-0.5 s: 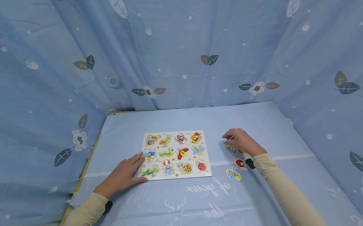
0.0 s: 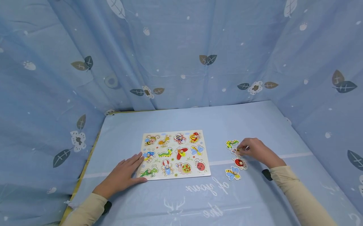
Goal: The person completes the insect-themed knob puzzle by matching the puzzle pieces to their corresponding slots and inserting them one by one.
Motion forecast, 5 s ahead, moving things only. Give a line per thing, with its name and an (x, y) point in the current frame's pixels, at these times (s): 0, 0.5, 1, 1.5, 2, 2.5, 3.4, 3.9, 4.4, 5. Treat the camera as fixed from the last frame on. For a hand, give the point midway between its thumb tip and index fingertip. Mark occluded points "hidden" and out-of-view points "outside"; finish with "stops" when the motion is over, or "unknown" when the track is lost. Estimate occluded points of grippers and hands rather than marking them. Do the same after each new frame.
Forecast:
snail puzzle piece: (238, 151) (238, 152) (238, 152) (238, 152) (237, 150) (233, 150) (222, 149) (217, 150) (211, 152) (203, 156)
right hand: (236, 153) (238, 152) (238, 152) (238, 152) (237, 151) (233, 150) (222, 151) (216, 152) (210, 153) (201, 157)

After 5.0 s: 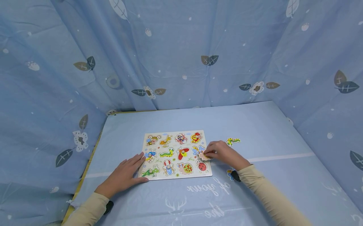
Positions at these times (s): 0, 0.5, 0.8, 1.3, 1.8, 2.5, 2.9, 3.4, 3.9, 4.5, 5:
snail puzzle piece: (205, 156) (199, 158) (196, 159) (192, 161) (188, 165) (185, 168) stops
right hand: (203, 157) (198, 159) (195, 161) (191, 163) (186, 166) (183, 169) (182, 171) (183, 171) (183, 170) (219, 163) (233, 177)

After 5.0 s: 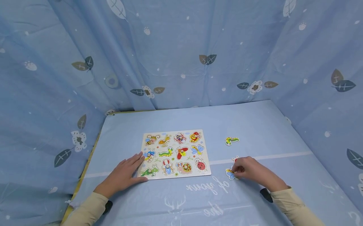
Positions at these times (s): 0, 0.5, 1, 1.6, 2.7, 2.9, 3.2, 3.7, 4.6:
blue-winged dragonfly puzzle piece: (233, 173) (233, 173) (233, 173) (229, 171) (218, 163) (215, 162) (211, 160) (206, 157) (198, 152)
right hand: (232, 176) (232, 176) (232, 176) (228, 172) (217, 164) (215, 163) (211, 161) (206, 158) (198, 153)

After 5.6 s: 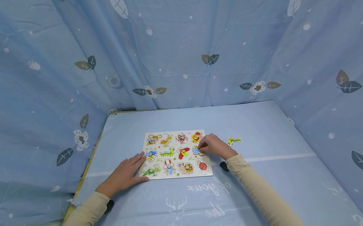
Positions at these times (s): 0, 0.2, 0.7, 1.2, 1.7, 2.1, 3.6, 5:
red ladybug puzzle piece: hidden hidden hidden hidden (242, 163) (242, 163) (238, 162) (230, 161)
right hand: (196, 151) (196, 151) (196, 153) (204, 145) (230, 157) (238, 165) (235, 162) (227, 161)

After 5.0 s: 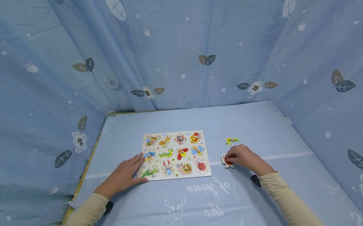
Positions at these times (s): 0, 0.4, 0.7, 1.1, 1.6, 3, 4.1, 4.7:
red ladybug puzzle piece: (228, 161) (225, 161) (221, 161) (214, 163) (205, 165) (202, 165) stops
right hand: (225, 161) (221, 161) (217, 161) (211, 163) (201, 165) (197, 167) (228, 139) (230, 140)

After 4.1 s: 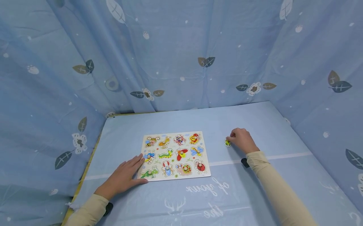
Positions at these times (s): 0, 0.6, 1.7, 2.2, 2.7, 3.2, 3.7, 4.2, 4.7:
green caterpillar puzzle piece: (229, 143) (229, 142) (217, 140) (211, 140) (203, 141) (196, 142) (187, 144) (181, 146) (174, 148)
right hand: (228, 140) (229, 141) (217, 141) (210, 141) (203, 141) (195, 142) (186, 144) (179, 146) (173, 148)

